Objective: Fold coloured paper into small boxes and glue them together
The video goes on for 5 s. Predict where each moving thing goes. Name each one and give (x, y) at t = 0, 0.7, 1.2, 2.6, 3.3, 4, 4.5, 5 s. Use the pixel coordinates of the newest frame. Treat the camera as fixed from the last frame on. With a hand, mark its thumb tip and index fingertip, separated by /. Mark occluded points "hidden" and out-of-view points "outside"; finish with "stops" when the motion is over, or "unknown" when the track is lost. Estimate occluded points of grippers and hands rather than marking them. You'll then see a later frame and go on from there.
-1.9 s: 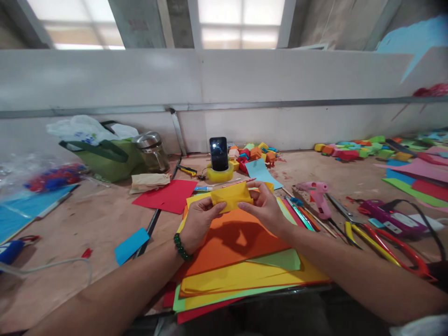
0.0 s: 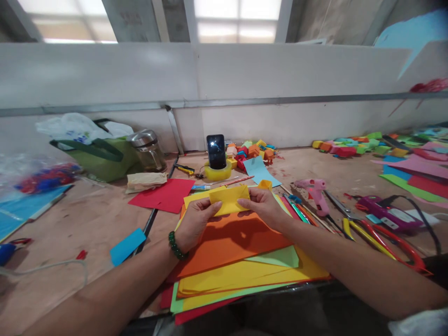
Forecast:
right hand: (237, 201)/(236, 200) (237, 200)/(237, 197) (238, 201)/(236, 197) (238, 200)/(237, 201) (237, 201)/(240, 201) (239, 201)/(241, 202) (240, 204)/(235, 199) (249, 208)/(240, 206)

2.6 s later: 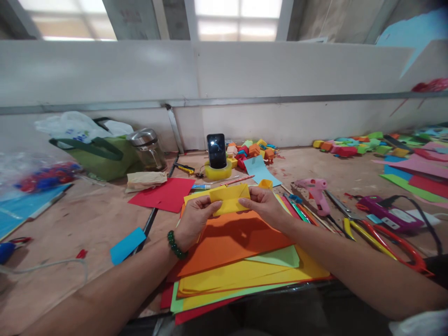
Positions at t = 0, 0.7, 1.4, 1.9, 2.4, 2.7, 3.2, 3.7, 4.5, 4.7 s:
yellow folded paper piece: (230, 199) (231, 199) (230, 199) (232, 199) (231, 203) (231, 205) (231, 205) (233, 211) (234, 206) (236, 209)
left hand: (228, 202)/(226, 202) (230, 203)/(228, 202) (229, 203)/(228, 199) (228, 204)/(227, 200) (220, 204)/(225, 206) (223, 197)/(224, 207) (229, 203)/(219, 210) (237, 214)/(225, 216) (233, 207)/(230, 213) (233, 209)/(229, 215)
right hand: (238, 200)/(237, 200) (238, 200)/(240, 201) (239, 200)/(241, 202) (240, 203)/(236, 199) (249, 207)/(241, 206) (256, 210)/(242, 211) (256, 210)/(245, 212) (236, 217)/(237, 217) (233, 217)/(239, 221) (231, 218)/(240, 224)

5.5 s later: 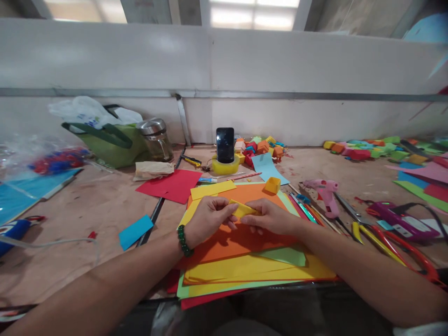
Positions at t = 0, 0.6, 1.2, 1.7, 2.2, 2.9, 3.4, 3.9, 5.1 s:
yellow folded paper piece: (243, 211) (244, 213) (241, 204) (242, 216) (243, 214) (239, 227) (242, 209) (237, 198) (251, 224)
left hand: (246, 205)/(235, 217) (247, 209)/(236, 217) (243, 207)/(234, 209) (253, 226)/(247, 232) (255, 224)/(245, 236) (256, 216)/(256, 230) (249, 214)/(239, 222) (234, 193)/(226, 198) (246, 217)/(240, 226)
right hand: (239, 221)/(246, 226) (244, 217)/(247, 226) (245, 213)/(247, 210) (251, 217)/(247, 200) (240, 214)/(246, 217) (243, 205)/(254, 217) (248, 193)/(258, 205) (241, 204)/(249, 210) (243, 206)/(250, 215)

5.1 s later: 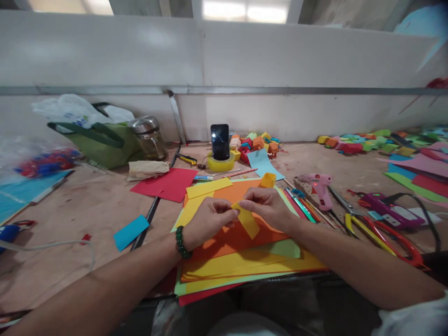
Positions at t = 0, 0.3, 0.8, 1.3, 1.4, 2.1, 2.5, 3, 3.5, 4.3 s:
yellow folded paper piece: (246, 219) (248, 218) (246, 214) (241, 214) (240, 211) (235, 200) (234, 197) (234, 204) (243, 212) (242, 213)
left hand: (241, 213)/(236, 222) (241, 207)/(237, 219) (234, 202)/(233, 215) (239, 202)/(229, 214) (237, 200)/(229, 211) (234, 193)/(228, 206) (231, 189)/(224, 200) (236, 197)/(226, 210) (230, 214)/(235, 209) (231, 219)/(225, 225)
right hand: (238, 202)/(245, 211) (237, 200)/(246, 211) (234, 203)/(247, 213) (233, 218)/(241, 222) (234, 221)/(239, 221) (237, 208)/(245, 209) (236, 207)/(240, 211) (236, 202)/(247, 211) (244, 204)/(256, 209) (249, 205)/(246, 202)

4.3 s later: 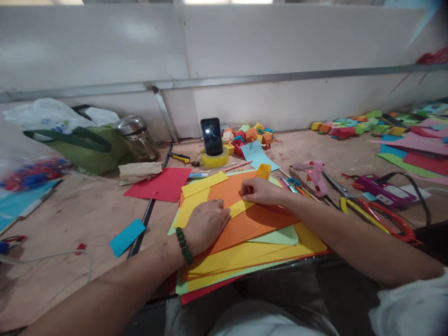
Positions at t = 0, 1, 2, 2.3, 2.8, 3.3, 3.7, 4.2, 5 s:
left hand: (228, 214)/(223, 221) (227, 216)/(221, 222) (229, 215)/(223, 220) (233, 215)/(242, 216) (239, 216)/(237, 213) (238, 214)/(238, 210) (237, 214)/(243, 211) (234, 219)/(235, 224) (233, 215)/(237, 213)
right hand: (246, 198)/(243, 196) (242, 197)/(245, 192) (250, 194)/(255, 195) (244, 204)/(249, 196) (245, 211)/(248, 197) (246, 211)/(248, 198) (246, 212)/(249, 199) (254, 212)/(255, 198) (251, 214)/(255, 200)

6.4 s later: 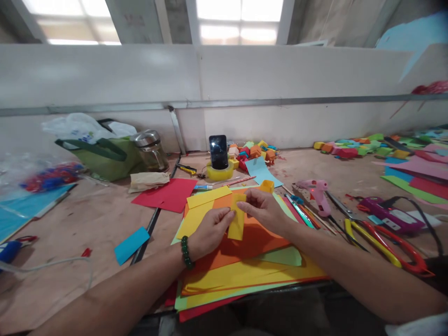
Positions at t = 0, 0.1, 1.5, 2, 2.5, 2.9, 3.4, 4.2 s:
yellow folded paper piece: (237, 216) (236, 217) (238, 220) (241, 222) (246, 220) (244, 220) (244, 219) (248, 221)
left hand: (237, 211)/(228, 225) (236, 211)/(226, 225) (236, 230)/(233, 219) (236, 230)/(236, 219) (242, 238)/(236, 238) (239, 236)/(237, 233) (238, 237)/(238, 230) (241, 237)/(249, 222)
right hand: (235, 204)/(246, 207) (234, 205)/(244, 207) (243, 216)/(239, 209) (250, 223)/(244, 218) (247, 211)/(250, 219) (241, 209)/(244, 206) (245, 210)/(250, 203) (251, 212)/(253, 207)

